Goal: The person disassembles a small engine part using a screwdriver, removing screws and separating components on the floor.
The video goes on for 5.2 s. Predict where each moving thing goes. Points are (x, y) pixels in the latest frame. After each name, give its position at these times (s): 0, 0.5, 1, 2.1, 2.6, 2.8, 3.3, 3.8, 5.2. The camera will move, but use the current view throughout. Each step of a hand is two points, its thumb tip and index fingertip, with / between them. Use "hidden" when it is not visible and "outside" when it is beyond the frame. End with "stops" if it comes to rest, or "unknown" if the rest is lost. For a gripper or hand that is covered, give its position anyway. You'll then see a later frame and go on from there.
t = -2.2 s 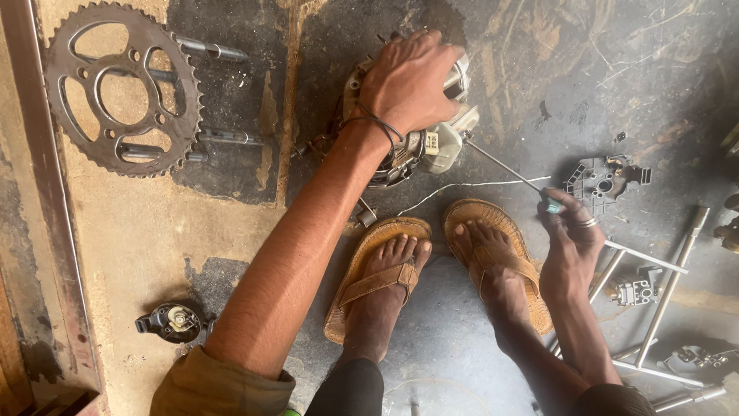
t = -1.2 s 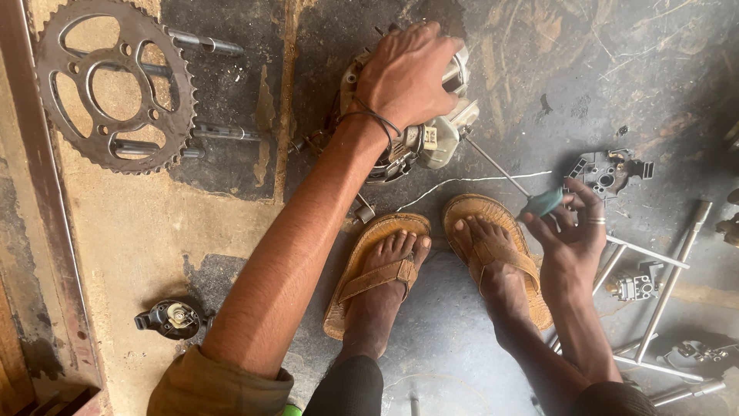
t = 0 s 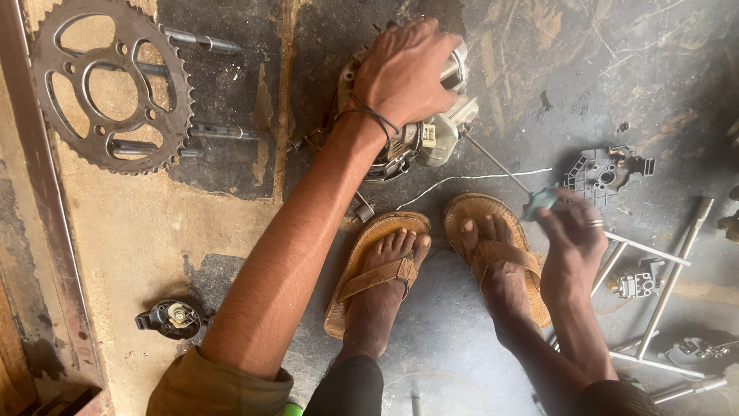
teal T-handle screwdriver: (516, 181) (519, 179) (523, 176) (519, 186) (529, 197) stops
left hand: (434, 82)/(450, 37) (436, 84)/(449, 46) (437, 85)/(450, 43) (438, 86)/(451, 42) (435, 86)/(449, 42) (436, 85)/(450, 41) (435, 87)/(447, 44) (463, 81)/(453, 41) (460, 134)/(458, 36)
right hand: (548, 217)/(558, 196) (567, 212)/(551, 201) (551, 211)/(553, 197) (535, 218)/(558, 200) (543, 218)/(562, 201) (541, 222)/(585, 193) (415, 168)/(469, 73) (426, 168)/(472, 81) (477, 131)/(468, 149)

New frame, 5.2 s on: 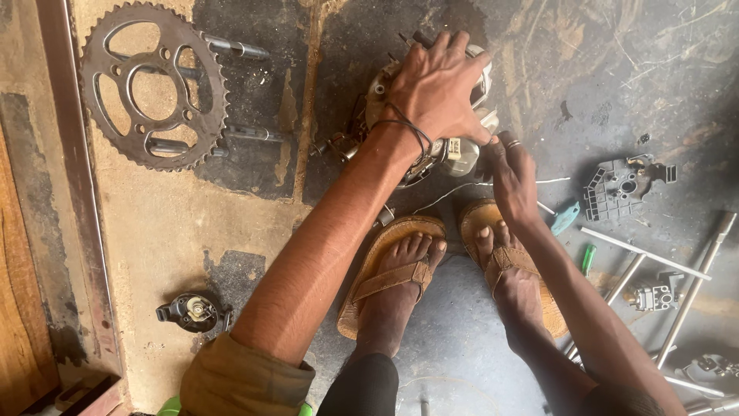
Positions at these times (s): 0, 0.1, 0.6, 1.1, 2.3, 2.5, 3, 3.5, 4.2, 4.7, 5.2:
pale metal engine cover: (471, 144) (471, 144) (471, 144) (471, 144) (471, 144) (471, 144) (475, 137) (526, 171) (665, 291) (678, 246) (670, 235)
right hand: (494, 138)/(485, 155) (492, 139)/(485, 156) (488, 142)/(484, 157) (488, 147)/(485, 150) (498, 141)/(486, 158) (488, 156)/(506, 139) (441, 171)/(488, 94) (487, 196)/(537, 137) (628, 299)/(695, 267) (642, 267)/(711, 221) (649, 259)/(704, 209)

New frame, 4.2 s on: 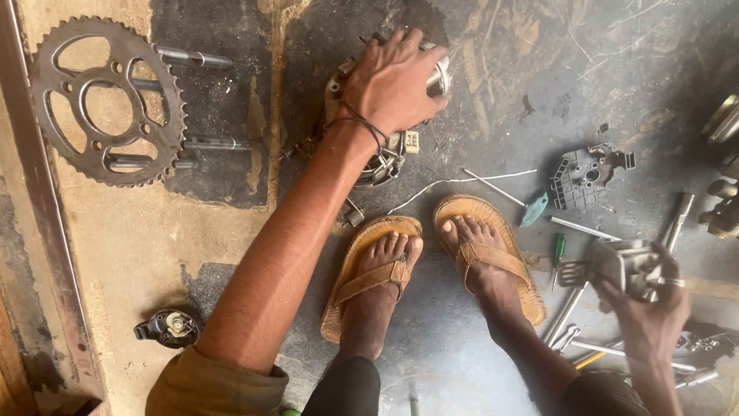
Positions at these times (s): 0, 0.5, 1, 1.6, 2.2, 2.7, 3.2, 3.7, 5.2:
small metal engine block: (378, 118) (376, 119) (380, 120) (381, 126) (386, 131) (379, 128) (386, 134) (414, 86) (411, 157)
pale metal engine cover: (624, 269) (633, 225) (625, 216) (610, 217) stops
left hand: (439, 100)/(435, 46) (437, 101)/(436, 47) (438, 99)/(437, 47) (410, 97)/(413, 53) (409, 112)/(391, 49) (389, 70)/(363, 50) (387, 66)/(356, 46) (406, 37)/outside (454, 223)/(423, 120)
right hand: (592, 279)/(651, 245) (605, 248)/(663, 201) (610, 240)/(657, 190) (558, 215)/(579, 182) (443, 175)/(439, 156) (422, 166)/(420, 172) (432, 162)/(428, 167) (465, 135)/(468, 113) (525, 203)/(536, 186)

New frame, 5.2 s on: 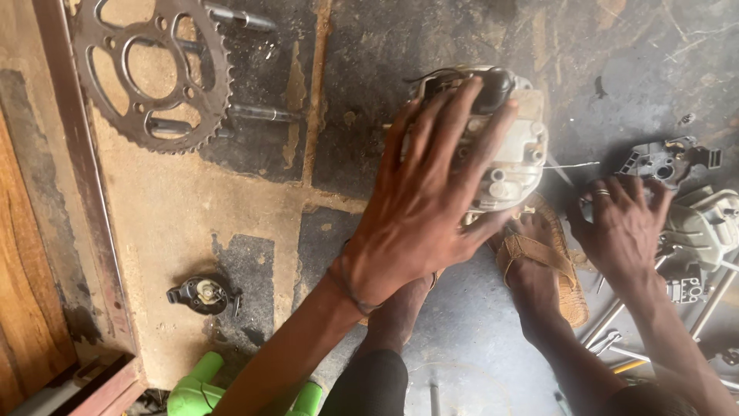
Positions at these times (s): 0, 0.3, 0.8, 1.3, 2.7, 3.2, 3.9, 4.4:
teal T-handle screwdriver: (574, 188) (592, 175) (665, 137) (617, 117) (675, 0) (548, 77) hidden hidden
small metal engine block: (476, 144) (476, 131) (479, 115) (478, 122) (474, 123) (476, 116) (475, 118) (459, 126)
left hand: (511, 220)/(503, 103) (524, 195)/(512, 54) (537, 146)/(520, 19) (542, 163)/(530, 58) (538, 149)/(533, 65) (549, 136)/(547, 51) (543, 145)/(545, 62) (508, 145)/(504, 70)
right hand: (576, 203)/(590, 185) (579, 210)/(602, 196) (514, 224)/(515, 192) (504, 238)/(498, 214) (618, 74)/(619, 37) outside outside outside

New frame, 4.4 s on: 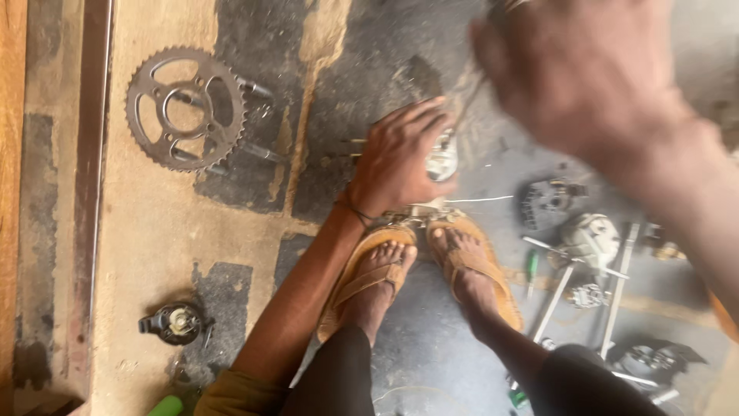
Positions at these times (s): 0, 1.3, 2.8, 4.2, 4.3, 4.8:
teal T-handle screwdriver: (472, 98) (500, 154) (546, 166) (506, 181) (538, 163) (525, 162)
small metal engine block: (416, 159) (429, 154) (446, 170) stops
left hand: (453, 175)/(447, 119) (485, 190)/(478, 128) (496, 214)/(498, 149) (499, 213)/(501, 146) stops
right hand: (490, 36)/(504, 22) (514, 125)/(542, 121) (563, 176)/(652, 163) (630, 172)/(516, 134) (648, 154)/(577, 108) (551, 209)/(561, 129)

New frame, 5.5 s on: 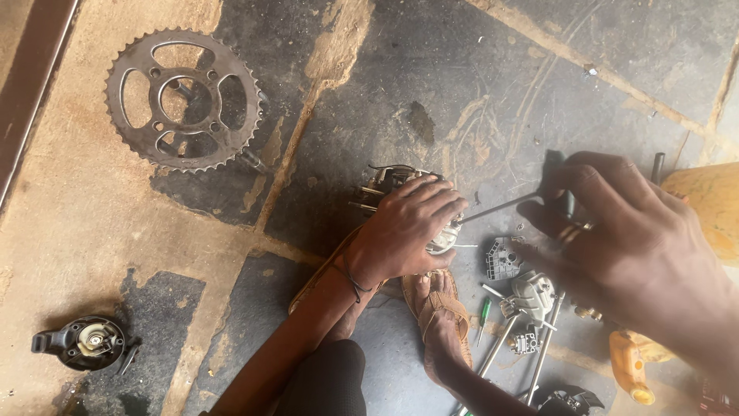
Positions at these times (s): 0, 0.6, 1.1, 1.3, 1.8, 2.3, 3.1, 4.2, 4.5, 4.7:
teal T-handle screwdriver: (520, 200) (515, 193) (510, 198) (508, 212) (513, 222) (515, 217) (510, 210) (517, 204) (521, 205) (524, 207)
left hand: (454, 253)/(460, 199) (468, 242)/(467, 203) (465, 228)/(467, 214) (469, 242)/(474, 233) (485, 229)/(508, 225) (503, 234)/(492, 221) (502, 224)/(490, 218) (505, 229)/(489, 218) (488, 223)/(501, 215) (501, 232)/(489, 220)
right hand: (518, 233)/(549, 214) (556, 213)/(542, 192) (569, 205)/(532, 194) (536, 226)/(526, 218) (556, 241)/(544, 220) (544, 241)/(544, 180) (589, 192)/(602, 128) (499, 234)/(495, 207) (508, 225)/(505, 200) (501, 226)/(499, 209)

